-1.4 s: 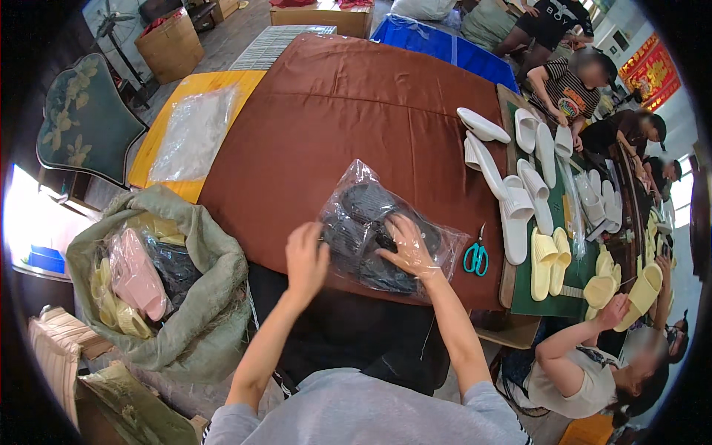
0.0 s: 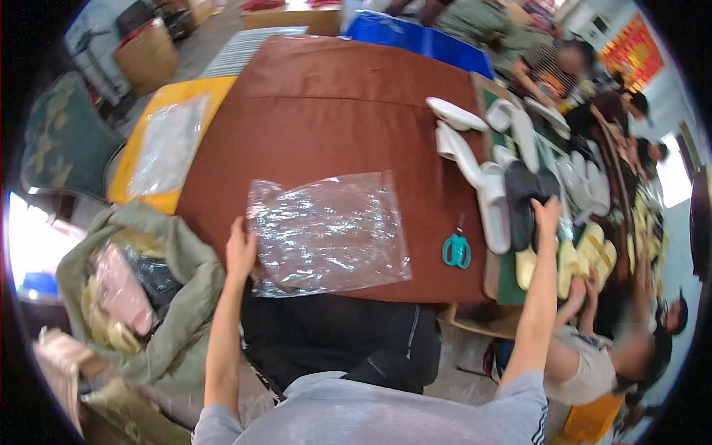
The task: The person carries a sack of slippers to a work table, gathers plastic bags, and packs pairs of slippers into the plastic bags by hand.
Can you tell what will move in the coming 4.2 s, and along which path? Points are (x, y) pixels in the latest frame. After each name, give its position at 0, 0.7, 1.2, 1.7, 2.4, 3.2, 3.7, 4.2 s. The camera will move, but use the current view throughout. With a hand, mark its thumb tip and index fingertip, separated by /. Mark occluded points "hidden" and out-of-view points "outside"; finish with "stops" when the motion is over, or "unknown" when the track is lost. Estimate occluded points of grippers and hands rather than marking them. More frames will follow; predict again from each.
clear plastic bag: (328, 235) (313, 224) (329, 220) stops
pair of pink slippers: (125, 289) (125, 289) (125, 289) (107, 286) (238, 133) (322, 237) (326, 238) (321, 234)
clear plastic bag: (125, 286) (125, 286) (125, 286) (106, 282) (256, 112) (329, 234) (336, 237) (329, 235)
left hand: (247, 233)/(237, 218) (245, 197)/(240, 185) (171, 266)/(155, 247) (133, 307)/(109, 291) (231, 251)/(228, 230) (303, 282)/(293, 251) (307, 284)/(285, 249) (303, 283)/(286, 246)
right hand: (531, 197)/(547, 193) (348, 213)/(352, 188) (354, 220)/(353, 198) (311, 287)/(306, 258) (334, 242)/(338, 225) (388, 248)/(399, 232) (380, 261)/(370, 254) (338, 254)/(330, 224)

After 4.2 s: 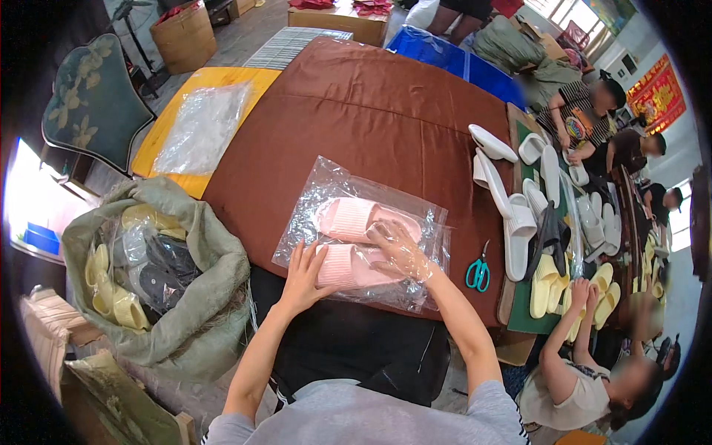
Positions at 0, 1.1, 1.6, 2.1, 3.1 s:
pair of pink slippers: (365, 243) (365, 228) (466, 261) (536, 202) (511, 200)
left hand: (335, 287)/(326, 248) (312, 216)/(315, 203) (314, 217)/(316, 198) (320, 242)/(322, 222) (331, 245)/(333, 223)
right hand: (375, 264)/(372, 234) (367, 238)/(368, 234) (459, 266)/(462, 257) (540, 200)/(553, 195) (388, 321)/(392, 295)

